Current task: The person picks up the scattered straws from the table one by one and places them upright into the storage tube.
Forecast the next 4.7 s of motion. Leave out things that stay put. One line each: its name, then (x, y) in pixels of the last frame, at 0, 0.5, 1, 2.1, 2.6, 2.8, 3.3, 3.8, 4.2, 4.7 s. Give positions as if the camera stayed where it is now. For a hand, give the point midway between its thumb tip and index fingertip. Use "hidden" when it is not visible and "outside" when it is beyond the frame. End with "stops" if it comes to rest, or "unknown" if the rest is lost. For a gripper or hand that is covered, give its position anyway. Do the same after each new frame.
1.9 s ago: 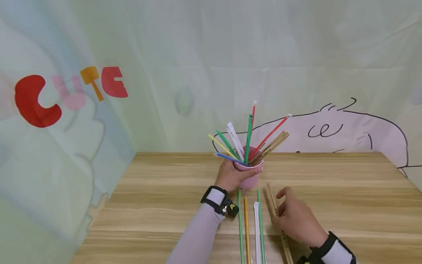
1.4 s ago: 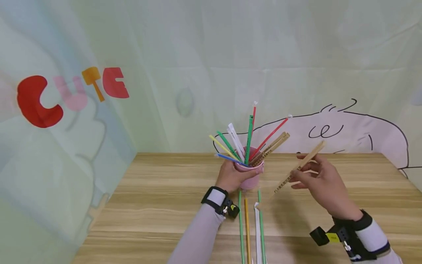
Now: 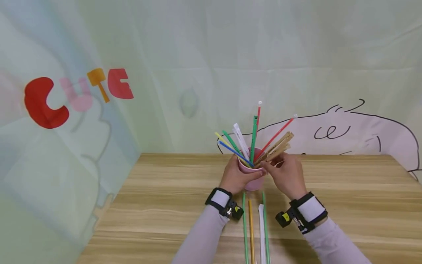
green plastic straw: (245, 231) (245, 231) (245, 231) (245, 231) (245, 231) (245, 231) (240, 227) (222, 209) (213, 170) (207, 149)
left hand: (248, 160) (248, 160) (248, 162) (244, 163) (229, 192) (234, 207) (232, 208) (210, 185) (190, 157) (189, 144)
right hand: (258, 160) (257, 163) (242, 161) (237, 161) stops

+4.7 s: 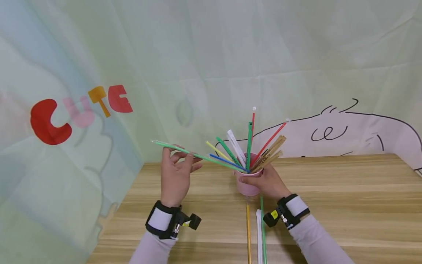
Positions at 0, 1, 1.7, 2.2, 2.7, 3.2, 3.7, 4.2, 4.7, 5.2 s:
green plastic straw: (199, 156) (229, 161) (222, 160) stops
green plastic straw: (264, 234) (264, 234) (264, 234) (264, 234) (264, 234) (264, 234) (264, 234) (271, 234) (283, 220) (283, 171)
left hand: (182, 151) (221, 159) (243, 164) (248, 165) stops
right hand: (233, 167) (233, 166) (235, 166) (236, 169) (236, 169) (245, 175) (253, 208) (257, 210) (270, 191) (282, 157)

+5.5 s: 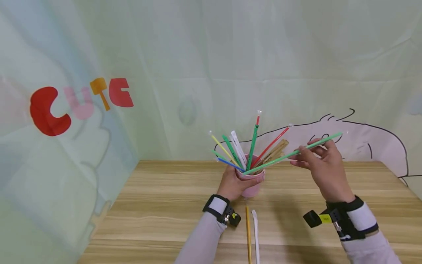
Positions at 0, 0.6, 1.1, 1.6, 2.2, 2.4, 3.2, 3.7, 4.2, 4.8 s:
green plastic straw: (293, 153) (282, 153) (273, 158) (276, 160) stops
orange plastic straw: (249, 239) (249, 239) (249, 239) (249, 239) (249, 239) (249, 239) (249, 239) (249, 239) (249, 239) (228, 232)
left hand: (248, 167) (246, 166) (244, 165) (245, 166) (244, 168) (244, 167) (238, 169) (230, 195) (240, 235) (222, 220)
right hand: (293, 146) (277, 147) (262, 157) (255, 167) (238, 166) stops

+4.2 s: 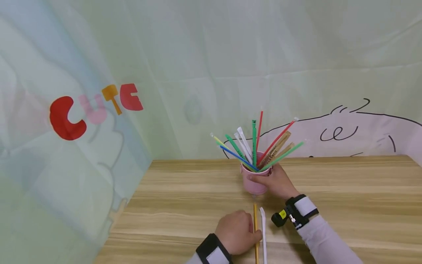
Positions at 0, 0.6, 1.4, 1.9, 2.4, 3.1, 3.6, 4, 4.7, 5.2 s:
orange plastic straw: (256, 237) (235, 229) (194, 158) (207, 143) (223, 152) (238, 160) stops
left hand: (247, 232) (228, 217) (180, 150) (191, 138) (208, 147) (228, 156) (231, 161) (239, 161) (254, 164) (253, 164)

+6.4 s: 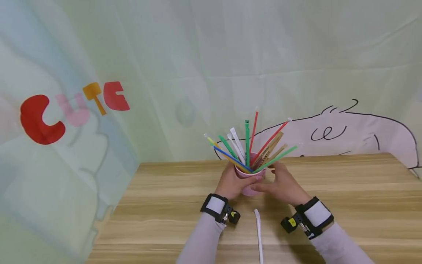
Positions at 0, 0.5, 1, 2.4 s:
white paper-wrapped straw: (260, 241) (260, 241) (260, 243) (292, 177)
right hand: (247, 169) (259, 193) (249, 238) (286, 160)

